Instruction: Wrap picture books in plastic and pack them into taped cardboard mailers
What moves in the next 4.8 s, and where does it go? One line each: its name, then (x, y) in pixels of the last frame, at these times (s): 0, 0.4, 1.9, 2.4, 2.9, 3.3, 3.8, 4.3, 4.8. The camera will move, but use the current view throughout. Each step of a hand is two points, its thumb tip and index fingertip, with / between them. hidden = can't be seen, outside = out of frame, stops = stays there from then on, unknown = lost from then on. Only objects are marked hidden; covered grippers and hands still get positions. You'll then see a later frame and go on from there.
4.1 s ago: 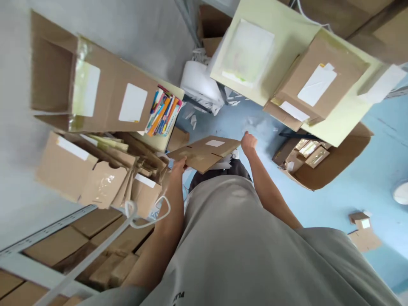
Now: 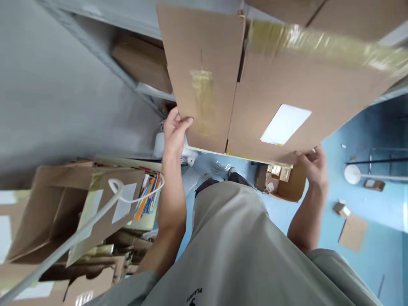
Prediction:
brown cardboard box with white label: (268, 89) (278, 122) (266, 144) (271, 143) (281, 128) (281, 125) (282, 123) (275, 120) (274, 121)
left hand: (197, 116)/(189, 108) (229, 122)/(224, 124) (242, 129)/(242, 135) (236, 146)/(235, 141) (244, 132)/(242, 132) (244, 123)/(240, 119) (257, 134)/(251, 112) (256, 131)/(248, 138) (254, 131)/(245, 139)
right hand: (296, 154)/(301, 146) (305, 153)/(311, 143) (288, 157)/(281, 151) (295, 140)/(293, 143) (314, 130)/(309, 136) (313, 131)/(311, 138) (303, 133)/(299, 127) (310, 132)/(308, 128) (299, 108)/(294, 111)

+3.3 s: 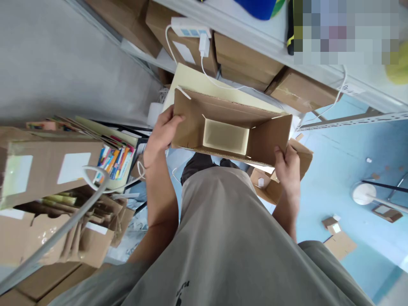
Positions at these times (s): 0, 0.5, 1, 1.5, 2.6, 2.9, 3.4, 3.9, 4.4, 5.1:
brown cardboard box with white label: (229, 129) (236, 129) (229, 125) (227, 125) (231, 117) (228, 112) (233, 115) stops
orange and blue tape dispenser: (261, 8) (261, 8) (261, 8) (261, 8) (261, 8) (261, 8) (261, 8) outside (233, 76) (227, 118)
left hand: (184, 117)/(185, 110) (202, 134)/(204, 102) (183, 133)/(193, 136) (188, 131)/(189, 136) (204, 96)/(203, 86) (205, 79)/(208, 73) (208, 93)/(206, 80) (223, 32)/(229, 28) (208, 91)/(209, 94) (192, 78)/(199, 90)
right hand: (277, 146)/(274, 153) (258, 146)/(264, 136) (266, 147)/(273, 140) (264, 110)/(269, 110) (264, 123)/(266, 120) (262, 124)/(265, 120) (264, 120)/(267, 119) outside (209, 80)/(218, 86) (217, 127)/(228, 123)

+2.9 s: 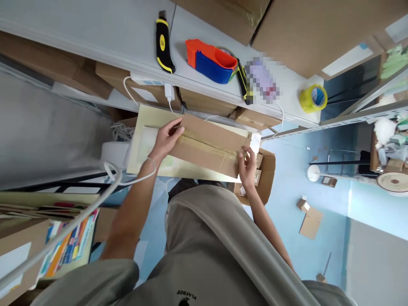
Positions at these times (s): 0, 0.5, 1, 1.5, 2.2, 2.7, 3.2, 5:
brown cardboard box with white label: (209, 147) (213, 148) (216, 147) (216, 147) (216, 147) (216, 147) (216, 147) (231, 154)
orange and blue tape dispenser: (212, 62) (212, 62) (209, 63) (213, 127) (212, 156) (222, 159) (225, 148) hidden
left hand: (185, 128)/(183, 119) (191, 138)/(184, 126) (200, 101)/(203, 96) (201, 148)/(198, 145) (188, 144)/(191, 146) (171, 136)/(172, 139) (167, 134)/(166, 140) (219, 176)/(217, 142)
right hand: (242, 154)/(242, 149) (241, 150)/(242, 146) (203, 62)/(208, 54) (203, 143)/(204, 138) (211, 170)/(218, 163) (211, 166)/(231, 166) (213, 153)/(231, 153) unknown

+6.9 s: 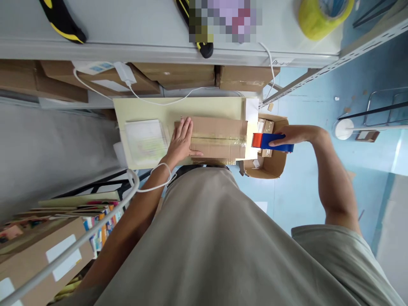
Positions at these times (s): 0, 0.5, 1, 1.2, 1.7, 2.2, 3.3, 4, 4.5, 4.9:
brown cardboard box with white label: (215, 140) (216, 138) (213, 141) (207, 145) (207, 145) (212, 140) (200, 143) (184, 132) (178, 133) (179, 135)
orange and blue tape dispenser: (272, 142) (263, 142) (253, 122) (202, 77) outside stops
left hand: (207, 154)/(192, 121) (205, 154)/(191, 121) (204, 131)/(202, 119) (186, 102)/(193, 97) (139, 97)/(151, 88) (198, 136)/(190, 139) (172, 154)/(175, 145) (153, 142)/(155, 139) (166, 143)/(169, 141) (163, 159)/(163, 155)
right hand: (268, 148)/(277, 146) (262, 144)/(268, 143) (250, 131)/(260, 128) (204, 99)/(213, 85) (139, 46)/(135, 1) (235, 141)/(248, 138) (234, 155)/(232, 154) (239, 139)/(226, 139) (192, 134)/(192, 116) (206, 126)/(203, 108)

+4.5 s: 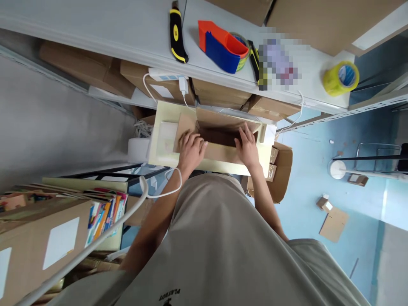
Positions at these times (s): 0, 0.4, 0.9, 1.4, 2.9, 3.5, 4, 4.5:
plastic-wrapped picture book: (168, 139) (168, 139) (174, 141) (173, 140) (220, 144) (224, 143) stops
left hand: (205, 143)/(206, 142) (197, 157)/(198, 153) (171, 142)/(159, 141) (172, 143)/(168, 138) (209, 159)/(199, 137) (205, 158)/(192, 131) (212, 148)/(199, 125) (209, 148)/(201, 118)
right hand: (231, 140)/(233, 126) (238, 137)/(238, 123) (222, 150)/(226, 140) (219, 155)/(222, 147) (219, 134)/(222, 127) (251, 146)/(254, 137) (239, 156)/(248, 143) (246, 152)/(255, 133)

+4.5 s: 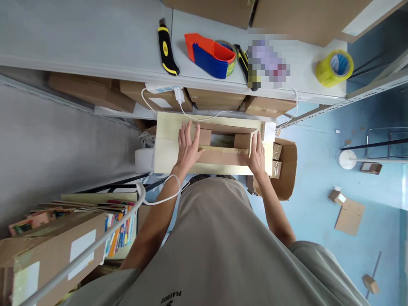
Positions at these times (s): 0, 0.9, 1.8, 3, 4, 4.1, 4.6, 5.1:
orange and blue tape dispenser: (210, 56) (210, 56) (210, 56) (214, 149) (209, 159) (212, 159) (217, 145) (217, 146)
left hand: (210, 152)/(199, 124) (196, 146)/(195, 142) (198, 111)/(204, 109) (199, 146)/(201, 140) (197, 147)/(197, 151) (190, 145)/(190, 150) (179, 140)/(180, 145) (191, 142)/(190, 145)
right hand: (246, 152)/(253, 133) (243, 145)/(246, 147) (220, 78)/(222, 55) (209, 159)/(216, 156) (208, 164)/(223, 164) (212, 164)/(227, 163) (214, 149)/(227, 149) (213, 151)/(227, 148)

